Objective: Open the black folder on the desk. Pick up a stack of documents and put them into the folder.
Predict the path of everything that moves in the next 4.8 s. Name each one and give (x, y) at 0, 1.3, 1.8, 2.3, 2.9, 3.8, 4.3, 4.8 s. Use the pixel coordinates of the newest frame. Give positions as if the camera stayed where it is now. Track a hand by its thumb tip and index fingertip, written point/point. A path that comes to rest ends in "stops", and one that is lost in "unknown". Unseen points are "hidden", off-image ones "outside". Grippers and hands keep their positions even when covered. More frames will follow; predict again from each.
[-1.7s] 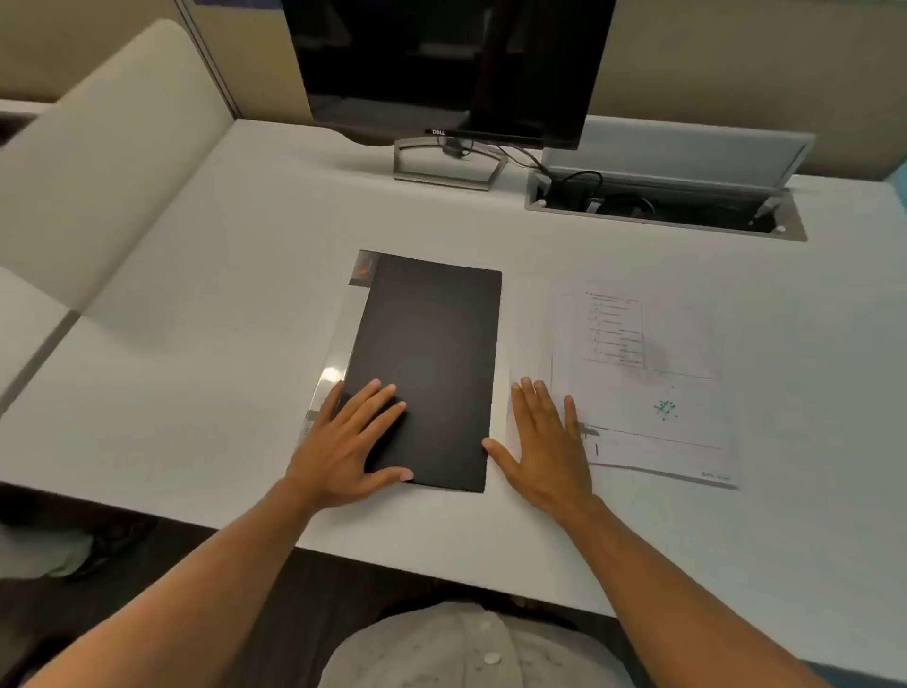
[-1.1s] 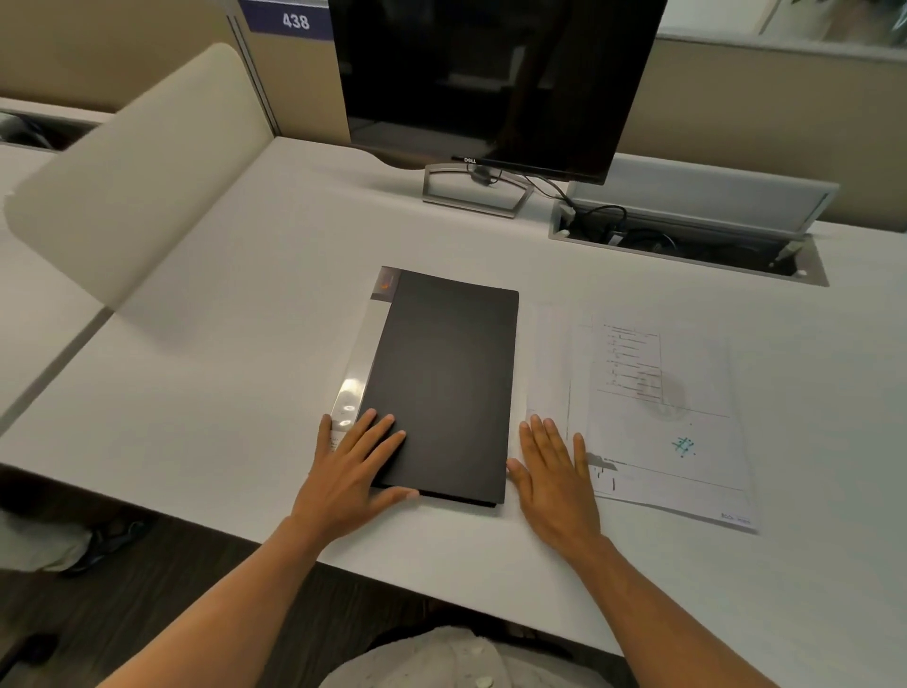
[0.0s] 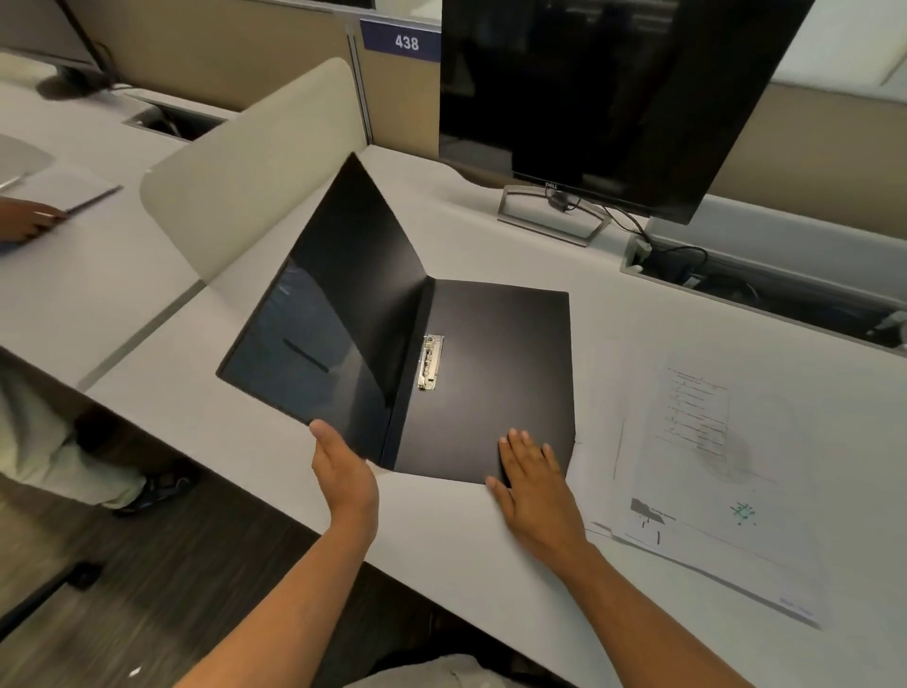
left hand: (322, 425)/(318, 425) (440, 413)/(421, 379) (444, 410)/(416, 371) (442, 401)/(420, 360) (428, 310)/(431, 308) (539, 375)/(522, 350) (617, 420)/(588, 386) (642, 429)/(601, 399)
right hand: (492, 476)/(505, 432) (490, 469)/(503, 436) (493, 470)/(500, 429) (493, 469)/(500, 431) (493, 468)/(501, 428) (576, 441)/(597, 406) (694, 475)/(727, 457) (742, 499)/(797, 493)

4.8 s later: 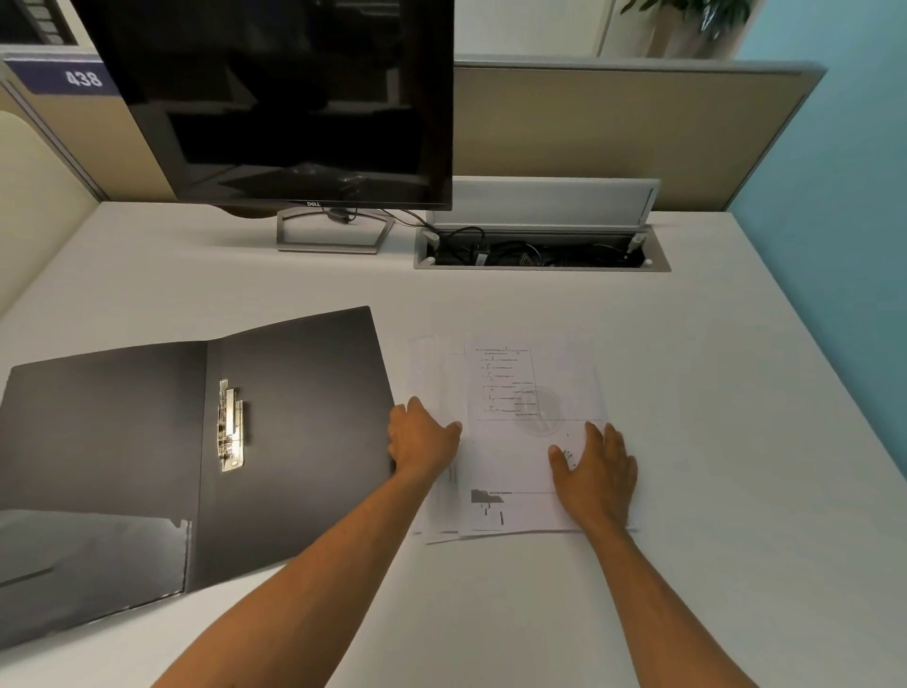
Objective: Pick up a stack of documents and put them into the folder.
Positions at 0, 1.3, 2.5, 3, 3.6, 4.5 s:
stack of white printed documents: (513, 434) (525, 439) (375, 383) (329, 356) (334, 356) (319, 421)
left hand: (459, 421)/(419, 406) (479, 427)/(451, 404) (314, 400)/(287, 365) (258, 388)/(225, 353) (259, 376)/(236, 351) (262, 414)/(240, 391)
right hand: (558, 447)/(596, 422) (556, 452)/(593, 425) (449, 382)/(449, 357) (404, 371)/(403, 342) (411, 365)/(410, 351) (384, 412)/(383, 391)

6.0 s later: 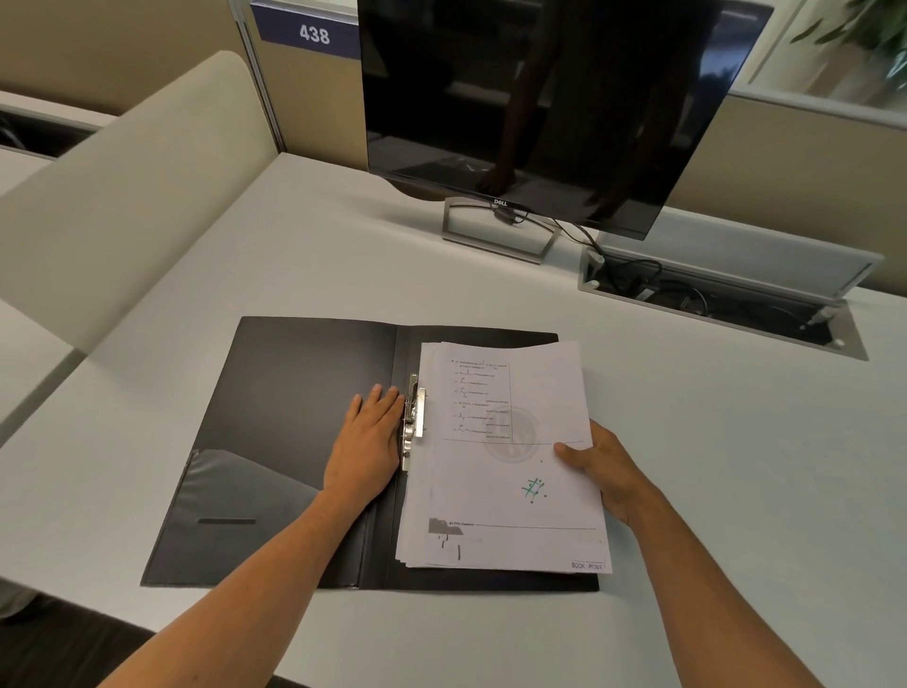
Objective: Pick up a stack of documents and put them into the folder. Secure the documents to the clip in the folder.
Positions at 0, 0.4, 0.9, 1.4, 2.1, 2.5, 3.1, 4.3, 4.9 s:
left hand: (401, 421)/(399, 390) (404, 422)/(399, 389) (405, 423)/(402, 390) (396, 400)/(407, 375) (420, 365)/(417, 344) (461, 359)/(441, 330) (460, 365)/(442, 337) (519, 372)/(501, 331) (543, 378)/(528, 330)
right hand: (552, 445)/(549, 420) (536, 431)/(536, 412) (529, 427)/(546, 406) (560, 444)/(570, 405) (533, 478)/(561, 430) (501, 586)/(520, 473) (504, 568)/(513, 469) (546, 569)/(565, 472) (559, 560)/(571, 479)

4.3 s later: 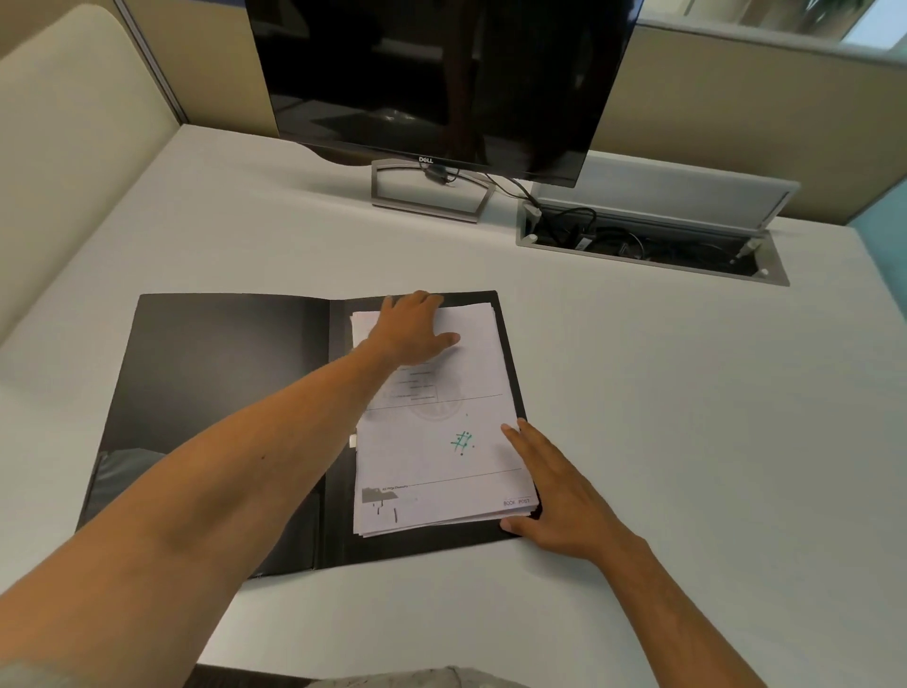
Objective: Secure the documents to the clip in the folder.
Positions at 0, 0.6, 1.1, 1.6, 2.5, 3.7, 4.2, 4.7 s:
left hand: (459, 334)/(438, 295) (484, 338)/(466, 291) (483, 339)/(466, 295) (480, 336)/(464, 295) (494, 331)/(479, 294) (509, 344)/(492, 308) (422, 308)/(400, 283) (373, 319)/(365, 302)
right hand: (498, 521)/(508, 426) (511, 511)/(515, 432) (508, 517)/(497, 458) (514, 507)/(518, 442) (522, 461)/(533, 426) (531, 472)/(521, 454) (538, 446)/(525, 425) (516, 425)/(511, 405)

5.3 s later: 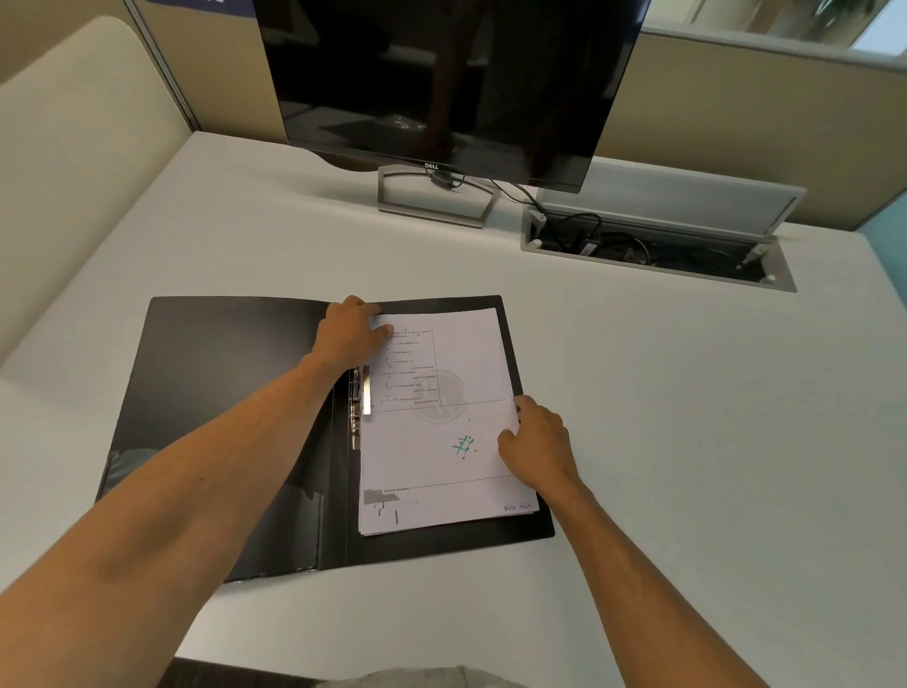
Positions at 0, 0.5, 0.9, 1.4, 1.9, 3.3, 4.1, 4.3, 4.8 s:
left hand: (391, 325)/(377, 309) (359, 325)/(364, 342) (359, 386)/(342, 377) (381, 454)/(360, 434) (374, 464)/(367, 440) (397, 538)/(375, 454) (391, 534)/(361, 453) stops
right hand: (506, 426)/(510, 405) (505, 427)/(514, 401) (512, 439)/(518, 417) (520, 452)/(516, 411) (523, 454)/(514, 411) (518, 442)/(518, 406) (479, 385)/(474, 362) (427, 350)/(424, 331) (389, 337)/(379, 302)

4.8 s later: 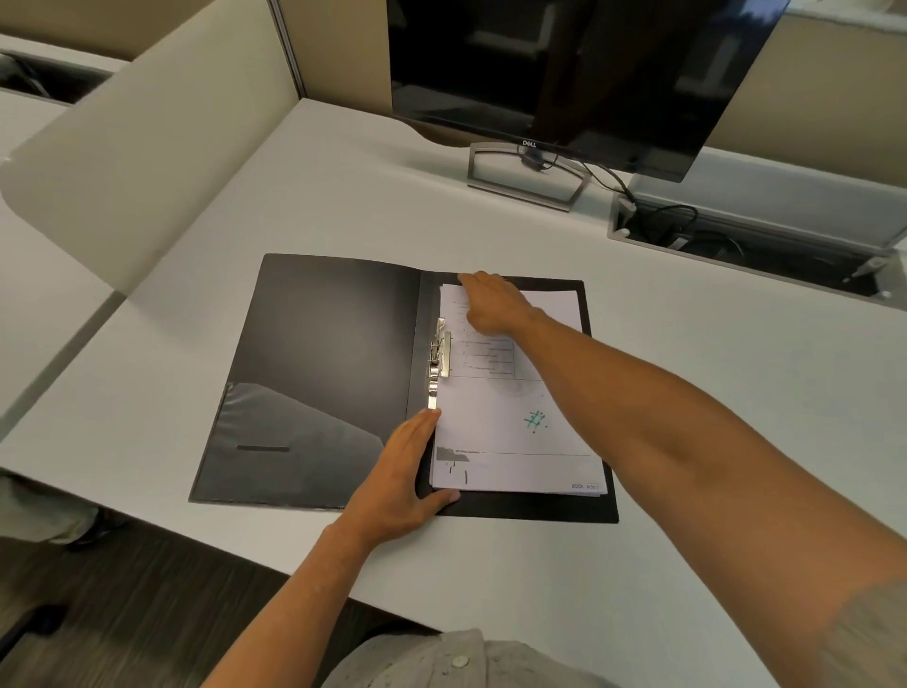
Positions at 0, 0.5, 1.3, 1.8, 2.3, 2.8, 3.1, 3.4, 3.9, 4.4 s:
left hand: (459, 490)/(436, 407) (459, 490)/(434, 406) (465, 454)/(432, 401) (437, 389)/(420, 360) (448, 326)/(451, 332) (442, 335)/(453, 330) (438, 335)/(438, 310) (442, 349)/(444, 337) (431, 374)/(430, 363) (445, 398)/(437, 388)
right hand: (471, 308)/(464, 273) (478, 305)/(475, 257) (570, 374)/(592, 354) (593, 387)/(601, 358) (593, 401)/(598, 370) (600, 407)/(588, 385) (597, 408)/(588, 388) (592, 410)/(579, 391) (593, 413)/(584, 395) (592, 410)/(595, 381)

